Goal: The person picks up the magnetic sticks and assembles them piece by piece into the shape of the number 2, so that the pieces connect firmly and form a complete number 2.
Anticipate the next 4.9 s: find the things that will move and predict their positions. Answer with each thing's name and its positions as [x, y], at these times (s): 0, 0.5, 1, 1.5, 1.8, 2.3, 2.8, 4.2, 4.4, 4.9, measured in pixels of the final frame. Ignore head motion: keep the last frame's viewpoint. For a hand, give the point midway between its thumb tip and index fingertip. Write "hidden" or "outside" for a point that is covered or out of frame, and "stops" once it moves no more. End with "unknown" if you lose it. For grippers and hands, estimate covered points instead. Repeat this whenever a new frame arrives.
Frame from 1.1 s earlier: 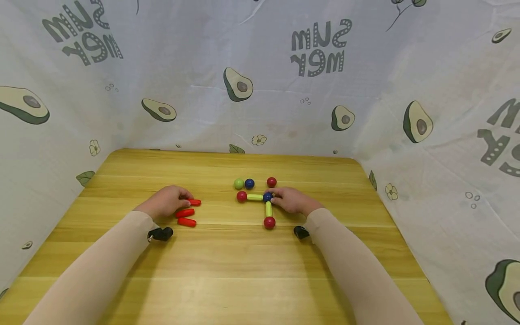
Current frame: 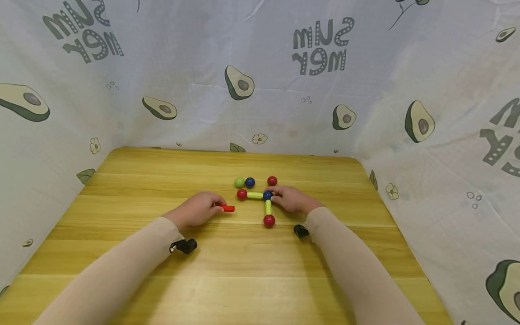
red magnetic stick: [227, 209] [241, 215] [252, 219] [257, 220] stops
left hand: [233, 211] [247, 217] [258, 221] [263, 222] stops
right hand: [277, 196] [277, 196] [277, 196] [277, 196] [276, 196] [276, 196] [276, 196] [280, 198] [278, 214] [275, 221]

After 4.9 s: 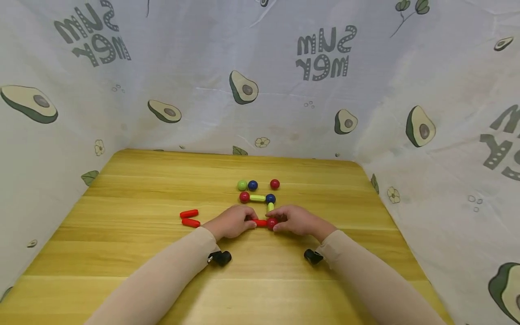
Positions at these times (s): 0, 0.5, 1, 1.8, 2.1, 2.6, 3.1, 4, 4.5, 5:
green magnetic ball: [242, 185] [242, 185] [242, 185] [242, 185] [242, 185] [231, 191] [234, 215] [243, 219] stops
left hand: [265, 226] [266, 226] [266, 221] [255, 184] [253, 184] [242, 192] [245, 216] [256, 220] stops

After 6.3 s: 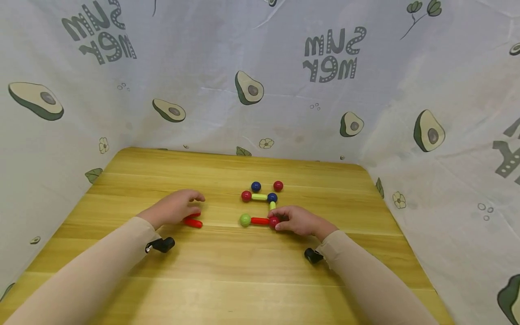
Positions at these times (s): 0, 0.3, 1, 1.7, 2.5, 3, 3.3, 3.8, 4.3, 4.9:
red magnetic stick: [193, 214] [193, 213] [193, 211] [193, 211] [197, 208] [217, 217] [224, 224] [232, 232] [237, 234] [241, 234]
left hand: [211, 207] [204, 212] [203, 213] [203, 214] [205, 211] [225, 220] [233, 228] [242, 235] [247, 236] [252, 237]

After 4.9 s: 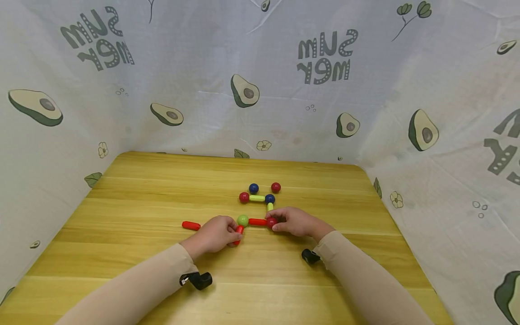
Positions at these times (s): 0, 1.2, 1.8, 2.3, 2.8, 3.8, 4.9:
blue magnetic ball: [253, 188] [253, 188] [253, 188] [253, 188] [253, 188] [251, 181] [234, 191]
left hand: [249, 238] [250, 236] [247, 235] [244, 219] [258, 188] [263, 181] [246, 192]

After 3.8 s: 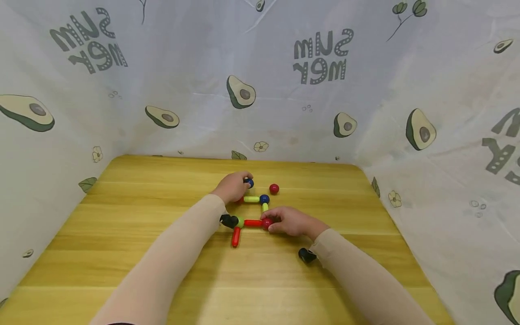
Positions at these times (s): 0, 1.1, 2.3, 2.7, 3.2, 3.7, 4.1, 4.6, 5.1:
red magnetic stick: [253, 223] [251, 217] [248, 209] stops
red magnetic stick: [236, 237] [235, 231] [232, 222] [231, 219] stops
green magnetic ball: [239, 222] [237, 217] [234, 209] [233, 207] stops
blue magnetic ball: [249, 182] [231, 194] [223, 233] [225, 237] [227, 234] [229, 230] stops
assembly of yellow magnetic sticks with red and blue balls: [260, 203] [259, 198] [255, 191] stops
left hand: [261, 182] [243, 195] [235, 237] [236, 240] [237, 237] [239, 234] stops
right hand: [273, 226] [271, 220] [267, 209] stops

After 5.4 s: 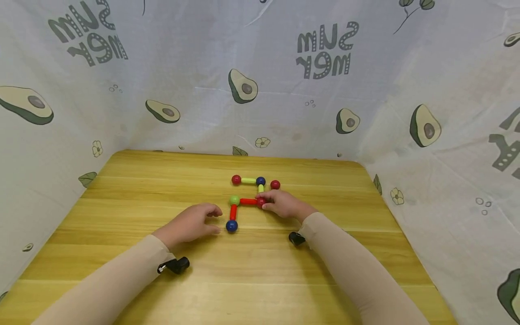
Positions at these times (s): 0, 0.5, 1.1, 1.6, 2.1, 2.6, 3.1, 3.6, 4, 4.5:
red magnetic stick: [185, 224] [185, 224] [191, 225] [193, 223] [209, 217] [229, 217] [244, 220] [248, 225] stops
left hand: [230, 225] [199, 226] [199, 227] [201, 225] [216, 220] [237, 220] [252, 225] [255, 227] stops

